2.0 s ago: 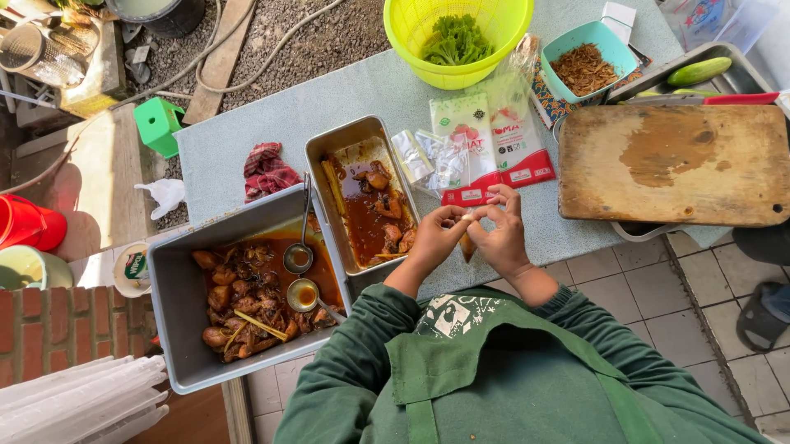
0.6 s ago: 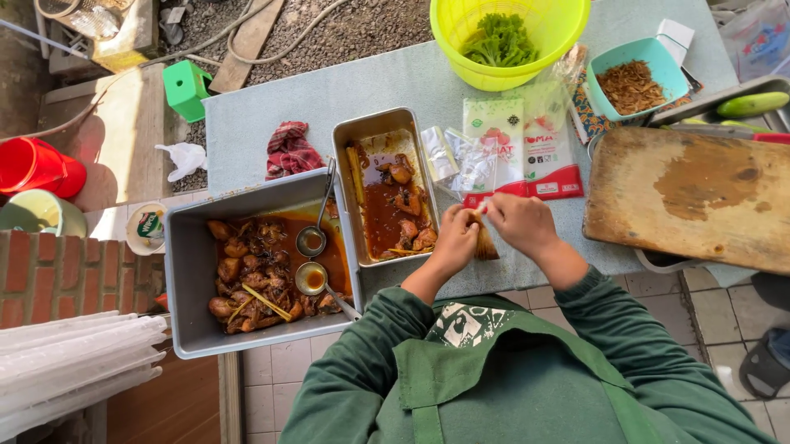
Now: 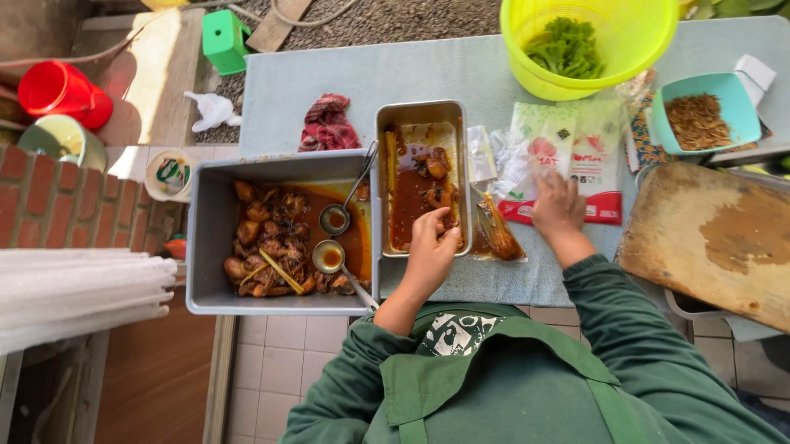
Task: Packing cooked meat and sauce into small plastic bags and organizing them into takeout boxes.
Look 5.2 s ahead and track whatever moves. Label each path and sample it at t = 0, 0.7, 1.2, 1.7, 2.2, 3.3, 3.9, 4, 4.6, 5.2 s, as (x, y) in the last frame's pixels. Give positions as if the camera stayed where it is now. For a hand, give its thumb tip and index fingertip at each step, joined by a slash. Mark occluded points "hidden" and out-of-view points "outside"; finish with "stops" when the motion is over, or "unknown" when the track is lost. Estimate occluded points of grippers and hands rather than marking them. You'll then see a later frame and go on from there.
small clear plastic bag: hidden (440, 171) (297, 219) (239, 276) (232, 278) (175, 275) (177, 282) (181, 278) (250, 228) (259, 226)
metal ladle with white handle: (344, 271) (344, 271) (344, 271) hidden hidden (254, 254) (243, 231) (262, 224) (244, 220) (205, 249)
left hand: (454, 229)/(444, 209) (433, 235)/(437, 210) (296, 256)/(287, 263) (246, 286)/(230, 265) (198, 273)/(207, 250) (153, 270)/(157, 265) (153, 273)/(165, 271) (159, 269)/(169, 268) (229, 216)/(239, 219) (220, 214)/(253, 204)
right hand: (539, 190)/(538, 174) (462, 220)/(464, 217) (313, 251)/(319, 251) (245, 289)/(234, 251) (255, 275)/(260, 249) (272, 266)/(274, 260) (252, 229)/(253, 226) (281, 204)/(282, 209) (295, 204)/(294, 208) (237, 295)/(242, 296)

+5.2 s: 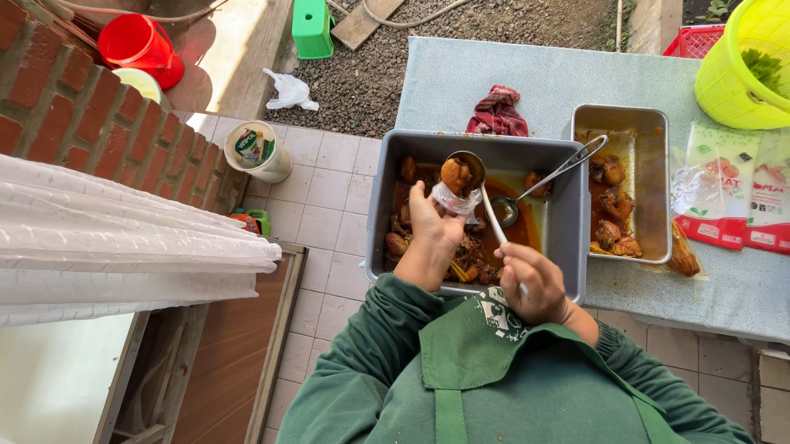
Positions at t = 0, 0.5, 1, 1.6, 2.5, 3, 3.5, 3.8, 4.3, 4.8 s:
small clear plastic bag: (456, 200) (451, 187) (423, 199) (410, 203) (453, 203) (531, 230) (552, 191) (572, 188) (589, 200) (655, 194)
metal ladle with white handle: (488, 207) (487, 215) (498, 188) (487, 197) (568, 239) (541, 264) stops
left hand: (420, 182)/(449, 177) (413, 172)/(447, 168) (396, 180)/(417, 178) (372, 191)/(399, 183) (438, 184)/(445, 183) (543, 206)/(543, 201) (544, 171)/(532, 170) (573, 154)/(556, 153) (581, 197)/(593, 184) (632, 207)/(623, 208)
right hand: (511, 259)/(514, 262) (500, 295)/(507, 288) (522, 245)/(523, 251) (527, 192)/(519, 200) (644, 227)/(638, 228) (556, 217)/(547, 207) (585, 166)/(587, 170) (597, 159)/(591, 138) (611, 219)/(604, 181) (691, 180)/(686, 168)

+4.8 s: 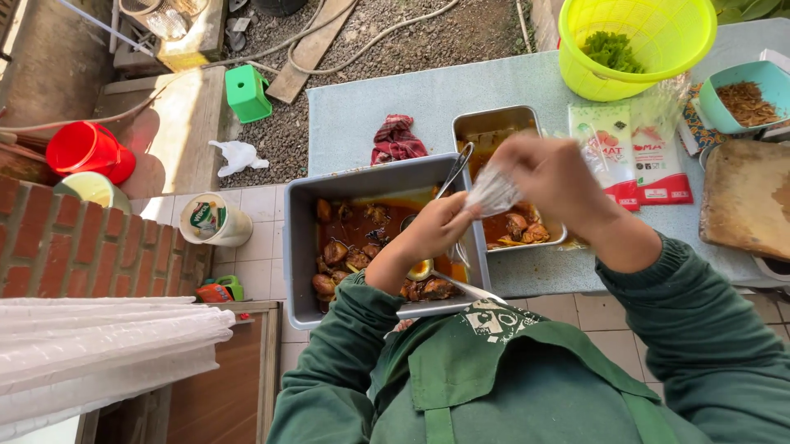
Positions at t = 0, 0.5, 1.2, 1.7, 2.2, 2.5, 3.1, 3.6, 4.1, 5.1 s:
small clear plastic bag: (488, 197) (492, 203) (550, 211) (585, 245) (628, 248) (608, 222) stops
small clear plastic bag: hidden hidden hidden hidden hidden hidden (661, 145) (648, 182) (671, 181) (570, 180)
left hand: (478, 212)/(478, 213) (489, 213)/(486, 202) (544, 213)/(540, 187) (575, 237)/(567, 222) (623, 249)/(624, 246) (595, 232)/(588, 209) (576, 204)/(568, 202) (639, 224)/(613, 189) (651, 189)/(631, 156) (563, 185)/(569, 184)
right hand: (492, 183)/(488, 173) (518, 217)/(525, 215) (547, 232)/(554, 221) (603, 245)/(607, 219) (669, 217)/(670, 216) (632, 174)/(627, 170) (692, 165)/(691, 169) (685, 173)/(682, 176) (742, 176)/(726, 179) (628, 174)/(648, 159)

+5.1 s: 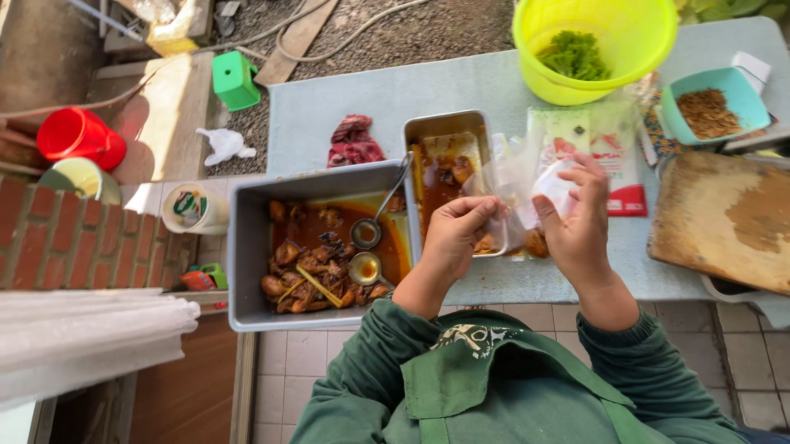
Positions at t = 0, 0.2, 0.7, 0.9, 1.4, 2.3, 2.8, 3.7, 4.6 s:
small clear plastic bag: (496, 197) (447, 227) (347, 275) (324, 273) (233, 283) (211, 309) (239, 275) (286, 232) (235, 284)
metal ladle with white handle: (378, 277) (378, 277) (378, 277) (378, 277) (374, 290) (278, 253) (289, 226) (270, 264) (288, 251)
left hand: (488, 203)/(497, 200) (437, 220)/(424, 232) (348, 287)/(330, 257) (307, 278)/(303, 243) (235, 295)/(226, 279) (198, 304)/(201, 297) (228, 274)/(234, 268) (252, 237)/(273, 219) (194, 291)/(220, 274)
right hand: (536, 199)/(557, 184) (455, 229)/(464, 222) (347, 268)/(349, 236) (337, 266)/(331, 239) (392, 317)/(414, 289) (290, 251)/(286, 248) (318, 206)/(316, 215) (311, 322)/(303, 316) (315, 229)/(312, 236)

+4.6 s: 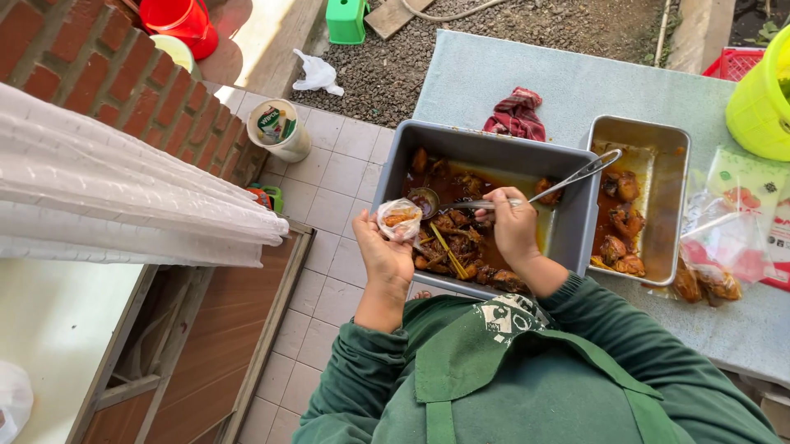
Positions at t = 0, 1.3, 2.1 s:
small clear plastic bag: (399, 220) (502, 234) (564, 211)
metal ladle with white handle: (467, 205) (546, 283) (546, 283)
left hand: (361, 213)/(385, 204) (501, 218)/(508, 215) (548, 194)/(541, 190)
right hand: (496, 193)/(486, 198) (611, 263)/(607, 255) (594, 194)/(599, 197)

